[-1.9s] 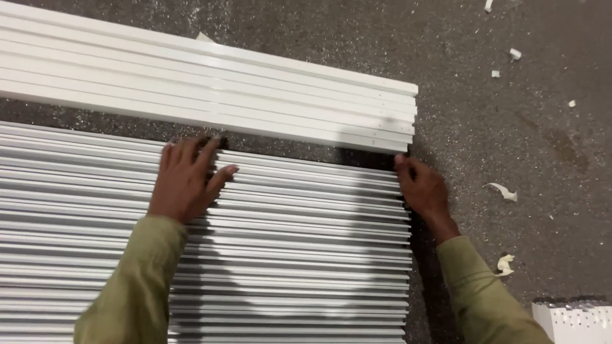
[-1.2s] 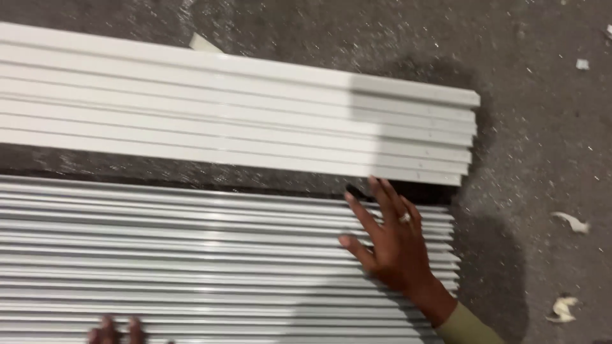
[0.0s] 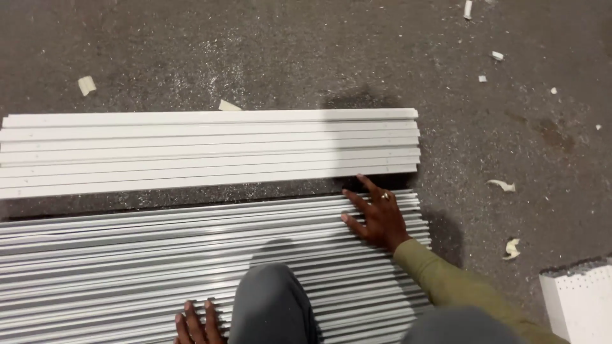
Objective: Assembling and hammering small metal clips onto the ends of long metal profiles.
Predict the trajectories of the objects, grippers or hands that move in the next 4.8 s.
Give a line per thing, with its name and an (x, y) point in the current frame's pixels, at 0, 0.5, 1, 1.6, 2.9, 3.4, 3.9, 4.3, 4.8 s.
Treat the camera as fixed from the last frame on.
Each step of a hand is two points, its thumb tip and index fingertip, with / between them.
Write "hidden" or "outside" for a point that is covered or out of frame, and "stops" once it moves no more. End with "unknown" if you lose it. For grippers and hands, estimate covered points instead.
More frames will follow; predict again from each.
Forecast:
long white metal profile: (199, 180) (199, 180) (199, 180) (177, 169) (196, 178) (194, 181) (194, 181) (194, 181) hidden
long white metal profile: (202, 170) (202, 170) (202, 170) (202, 170) (202, 170) (194, 155) (202, 163) (192, 172) (190, 175)
long white metal profile: (203, 161) (203, 161) (203, 161) (203, 161) (203, 161) (203, 161) (203, 161) (203, 161) (191, 148)
left hand: (211, 315)/(207, 303) (206, 249)/(192, 248) (328, 171)/(318, 146) (324, 167)/(325, 146) (335, 173)/(321, 169) (338, 157)/(330, 148) (331, 171)/(339, 144) (330, 165)/(321, 168) (335, 156)/(332, 144)
right hand: (344, 218)/(346, 193) (373, 207)/(373, 175) (401, 148)/(400, 116) (387, 164)/(403, 151) (400, 169)/(402, 174) (397, 158)/(410, 153) (412, 155)/(419, 156) (400, 163)/(400, 167) (398, 150)/(406, 148)

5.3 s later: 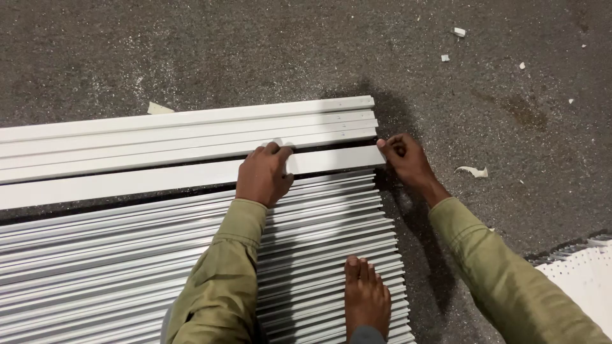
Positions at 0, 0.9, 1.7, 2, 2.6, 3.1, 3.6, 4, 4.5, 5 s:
long white metal profile: (128, 183) (118, 201) (118, 201) hidden hidden hidden hidden hidden hidden hidden
long white metal profile: (124, 161) (120, 167) (115, 178) (116, 186) (119, 182) (115, 179) (116, 192) (116, 192) hidden hidden
long white metal profile: (125, 149) (125, 149) (125, 149) (125, 149) (125, 149) (125, 149) (114, 161) (127, 163) (114, 178) (113, 180)
long white metal profile: (126, 139) (126, 139) (126, 139) (126, 139) (126, 139) (126, 139) (126, 139) (126, 139) (126, 139) (110, 146)
left hand: (288, 175)/(290, 151) (285, 167)/(281, 145) (273, 163)/(267, 150) (275, 156)/(270, 148) (280, 157)/(275, 138) (285, 162)/(270, 158) (280, 153)/(268, 145) (262, 157)/(257, 128) (260, 154)/(247, 157) (265, 145)/(247, 144)
right hand: (380, 143)/(387, 150) (364, 143)/(376, 136) (359, 153)/(369, 139) (361, 150)/(367, 140) (359, 143)/(364, 130) (352, 136)/(367, 153) (361, 136)/(372, 128) (371, 128)/(381, 130) (362, 134)/(363, 139) (360, 131)/(368, 122)

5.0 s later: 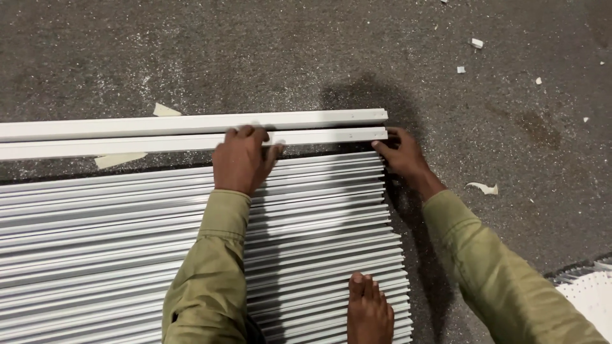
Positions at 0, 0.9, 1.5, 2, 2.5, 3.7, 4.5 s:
long white metal profile: (133, 145) (133, 162) (122, 163) (122, 163) (122, 163) hidden hidden
long white metal profile: (134, 126) (134, 126) (134, 115) (119, 112) (120, 135) (159, 129) (199, 122)
strip of cream masking tape: (132, 157) (132, 157) (132, 157) (132, 157) (132, 157) (132, 157) (141, 84)
left hand: (282, 150)/(264, 149) (280, 154)/(263, 148) (279, 137)/(261, 121) (251, 121)/(228, 107) (252, 131)/(233, 122) (279, 132)/(260, 123) (128, 77)/(133, 82)
right hand: (379, 142)/(387, 133) (375, 135)/(379, 141) (364, 111)/(393, 88) (368, 113)/(368, 111) (362, 125)/(364, 121) (383, 114)/(392, 129) (393, 128)/(397, 127)

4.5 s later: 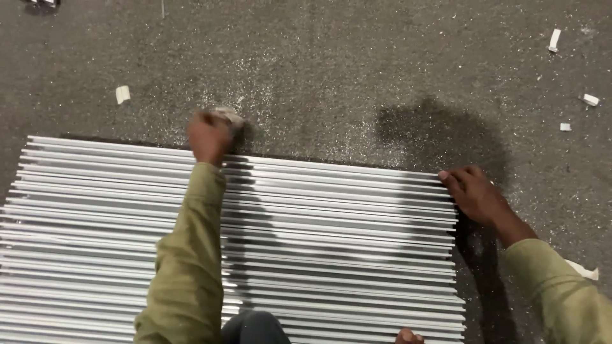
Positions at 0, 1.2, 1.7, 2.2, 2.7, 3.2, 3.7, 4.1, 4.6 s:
strip of cream masking tape: (226, 118) (317, 96) stops
small white metal clip: hidden hidden outside outside outside (517, 334) (466, 246) (421, 205) (426, 174)
wooden-handled hammer: hidden hidden outside outside outside outside outside outside (572, 239)
left hand: (208, 109)/(210, 113) (349, 199)/(336, 167) unknown
right hand: (446, 172)/(448, 171) outside/(598, 340) outside outside outside outside outside (554, 343)/(563, 332) (514, 225)/(529, 226)

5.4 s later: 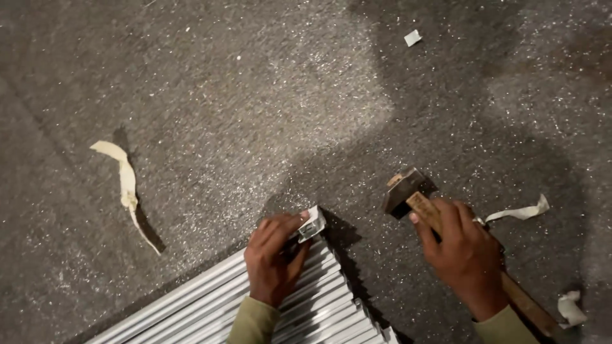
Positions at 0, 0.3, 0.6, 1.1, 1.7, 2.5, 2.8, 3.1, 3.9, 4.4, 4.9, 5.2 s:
small white metal clip: (311, 225) (308, 221) (305, 220) (305, 224) (305, 221) (307, 218) (307, 220) (301, 221) (307, 252) (306, 248) stops
wooden-handled hammer: (467, 251) (470, 252) (458, 282) outside outside outside (389, 342) (395, 309) (396, 319) (403, 317) outside outside
left hand: (308, 239)/(304, 213) (305, 235)/(302, 214) (304, 233)/(298, 219) (305, 238)/(295, 224) (308, 236)/(297, 219) (306, 235)/(299, 214) (306, 238)/(298, 217) (299, 241)/(293, 225) (304, 274)/(296, 251) (307, 266)/(295, 250) (304, 259)/(296, 247) (305, 261)/(293, 249)
right hand: (416, 219)/(433, 202) (418, 215)/(435, 199) (426, 232)/(423, 217) (397, 279)/(391, 250) (346, 271)/(337, 240) (335, 313)/(333, 286) (365, 266)/(361, 235) (376, 251)/(380, 218) (372, 256)/(376, 222) (375, 256)/(378, 219) (360, 286)/(376, 241) (339, 303)/(334, 272)

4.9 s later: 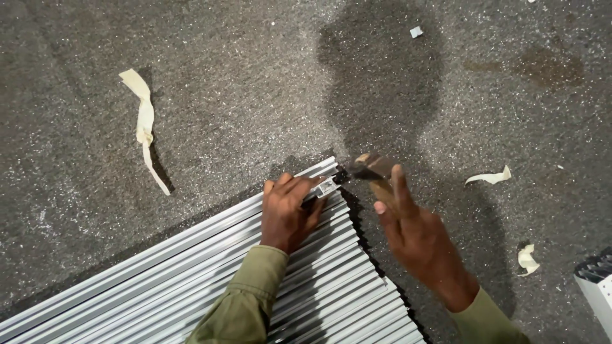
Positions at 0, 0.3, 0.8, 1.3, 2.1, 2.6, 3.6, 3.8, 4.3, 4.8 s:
small white metal clip: (326, 187) (326, 188) (324, 190) (323, 183) (309, 166) (327, 200) (325, 195) (327, 193) (326, 192) (330, 199)
wooden-handled hammer: (418, 234) (401, 243) (398, 243) (400, 244) (424, 240) (425, 237) (426, 238) (427, 237) (405, 256) (404, 257)
left hand: (326, 196)/(320, 183) (327, 197)/(318, 184) (325, 196)/(319, 178) (326, 195)/(323, 175) (320, 181)/(316, 175) (326, 215)/(326, 192) (327, 210)/(323, 185) (327, 208)/(323, 184) (327, 202)/(323, 183) (325, 203)/(322, 183)
right hand: (380, 211)/(402, 166) (362, 223)/(367, 184) (361, 224)/(364, 182) (366, 222)/(374, 174) (399, 215)/(417, 181) (397, 212)/(419, 175) (398, 210)/(421, 174) (398, 210)/(422, 176) (363, 228)/(371, 187) (369, 231)/(367, 199)

